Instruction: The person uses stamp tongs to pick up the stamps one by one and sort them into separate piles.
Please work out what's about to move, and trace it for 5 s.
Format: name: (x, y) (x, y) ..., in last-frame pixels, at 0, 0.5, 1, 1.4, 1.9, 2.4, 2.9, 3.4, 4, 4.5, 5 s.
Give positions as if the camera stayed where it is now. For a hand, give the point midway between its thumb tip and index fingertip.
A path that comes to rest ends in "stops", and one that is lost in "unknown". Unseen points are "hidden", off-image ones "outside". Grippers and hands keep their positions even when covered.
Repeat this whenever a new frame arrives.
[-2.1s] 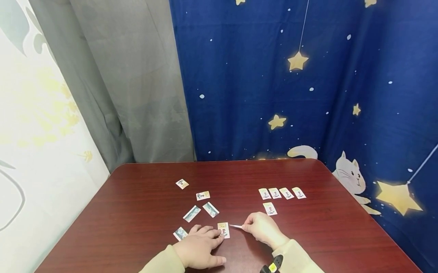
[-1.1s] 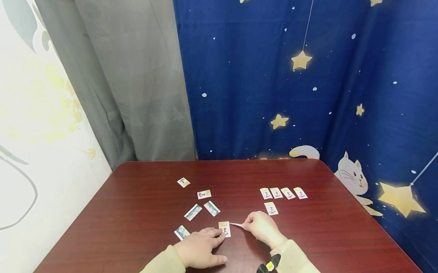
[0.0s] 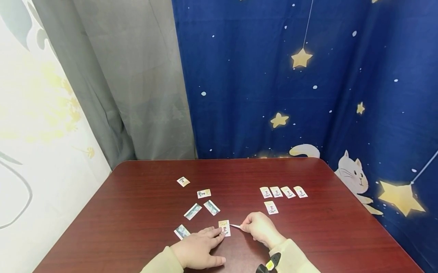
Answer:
metal stamp tongs: (237, 226) (236, 227) (240, 226) (245, 231) (260, 235) (270, 237) (277, 238) (280, 236) (285, 234) (291, 231) (292, 230)
yellow and white illustrated stamp: (224, 228) (224, 228) (227, 229) (233, 234) (248, 240) (257, 241) (265, 242) (268, 240) (273, 238) (278, 233) (280, 232)
yellow and white illustrated stamp: (204, 193) (204, 193) (204, 193) (204, 193) (204, 193) (205, 193) (195, 197) (180, 203) (170, 211) (164, 236) (193, 264)
left hand: (221, 250) (222, 249) (220, 245) (210, 231) (196, 210) (199, 202) (188, 207) (174, 212) (164, 225) (158, 255) outside
right hand: (238, 231) (238, 230) (241, 230) (247, 234) (263, 239) (273, 241) (280, 240) (283, 240) (289, 238) (295, 236) (296, 234)

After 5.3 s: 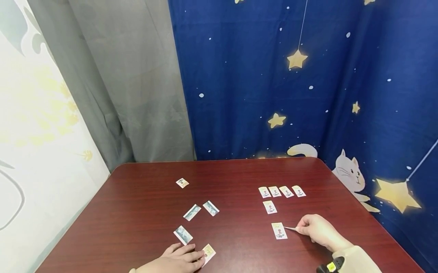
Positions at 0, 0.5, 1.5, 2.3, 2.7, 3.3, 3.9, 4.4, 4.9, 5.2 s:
metal stamp tongs: (292, 228) (291, 228) (295, 207) (292, 203) (293, 200) (270, 201) (247, 223) (241, 225) stops
yellow and white illustrated stamp: (279, 231) (279, 231) (284, 209) (281, 206) stops
yellow and white illustrated stamp: (207, 254) (212, 243) (215, 241) (216, 239) (216, 239) (217, 238) (222, 235) (223, 231) stops
left hand: (196, 272) (211, 261) (212, 259) (211, 257) (211, 257) (214, 256) (219, 253) (221, 252) (222, 250) (223, 249)
right hand: (295, 233) (295, 232) (298, 211) (295, 207) (295, 204) (271, 207) (250, 227) (243, 230) (239, 231) (239, 231)

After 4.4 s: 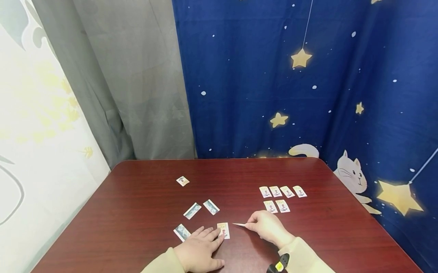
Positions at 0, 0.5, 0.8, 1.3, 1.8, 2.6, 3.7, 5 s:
metal stamp tongs: (241, 224) (238, 226) (238, 225) (236, 226) (236, 227) (236, 227) (237, 228) (253, 232)
yellow and white illustrated stamp: (223, 231) (223, 230) (223, 229) (224, 229) (225, 229) (224, 229) (225, 229) (241, 235)
left hand: (221, 252) (222, 249) (223, 248) (223, 249) (223, 252) (224, 251) (223, 250) (189, 202)
right hand: (243, 230) (240, 231) (240, 231) (237, 232) (237, 232) (237, 232) (238, 232) (254, 237)

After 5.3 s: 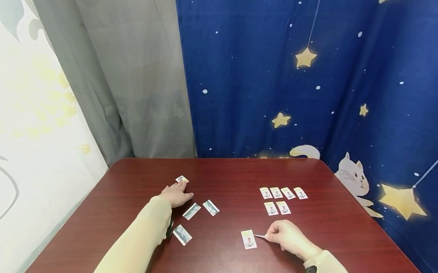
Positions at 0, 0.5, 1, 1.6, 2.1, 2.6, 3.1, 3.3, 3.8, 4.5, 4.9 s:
metal stamp tongs: (261, 237) (269, 238) (278, 236) (290, 233) (296, 229) (303, 225) (312, 218) (312, 215) (309, 209) (306, 201) (275, 212)
yellow and white illustrated stamp: (248, 240) (257, 241) (266, 239) (278, 235) (284, 231) (291, 226) (301, 219) (301, 216) (297, 210) (295, 207) (295, 207)
yellow and white illustrated stamp: (182, 180) (183, 180) (178, 185) (168, 195) (175, 205) (181, 218) (182, 224) (183, 227) (190, 236) (205, 239) (212, 237)
long blue-green landscape stamp: (182, 235) (182, 235) (182, 235) (182, 235) (182, 235) (183, 231) (185, 236) (186, 240) (193, 251) (201, 256) (204, 255)
left hand: (184, 190) (183, 188) (177, 193) (167, 204) (173, 218) (177, 232) (178, 239) (179, 243) (185, 254) (199, 256) (206, 254)
right hand: (263, 241) (272, 241) (281, 240) (293, 237) (299, 235) (306, 230) (316, 222) (316, 219) (312, 212) (308, 206) (278, 215)

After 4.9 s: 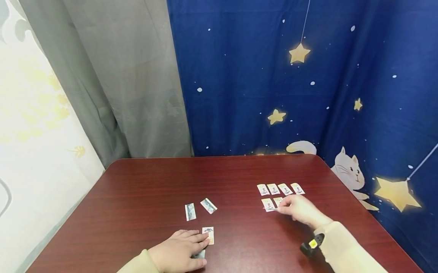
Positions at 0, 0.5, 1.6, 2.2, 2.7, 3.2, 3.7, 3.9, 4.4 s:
metal stamp tongs: (272, 209) (239, 224) (234, 227) (235, 228) (236, 223) (236, 225) (235, 224) (236, 225) (237, 231)
yellow and white illustrated stamp: (208, 236) (218, 236) (220, 234) (219, 231) (221, 233) stops
left hand: (204, 253) (213, 254) (212, 251) (217, 251) (213, 248) stops
right hand: (275, 212) (242, 225) (236, 228) (237, 230) (238, 226) (238, 225) (238, 224) (238, 226) (239, 232)

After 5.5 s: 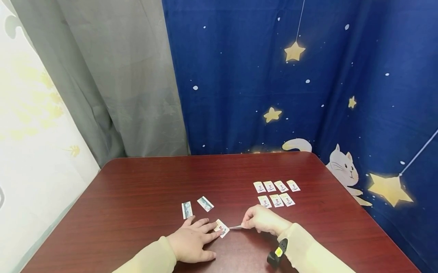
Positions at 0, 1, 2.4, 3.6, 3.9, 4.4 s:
metal stamp tongs: (237, 227) (234, 225) (239, 227) (239, 225) (240, 224) (254, 222)
yellow and white illustrated stamp: (221, 228) (223, 230) (227, 230) (227, 229) (228, 230) (243, 228)
right hand: (240, 229) (236, 227) (241, 231) (240, 229) (241, 228) (256, 226)

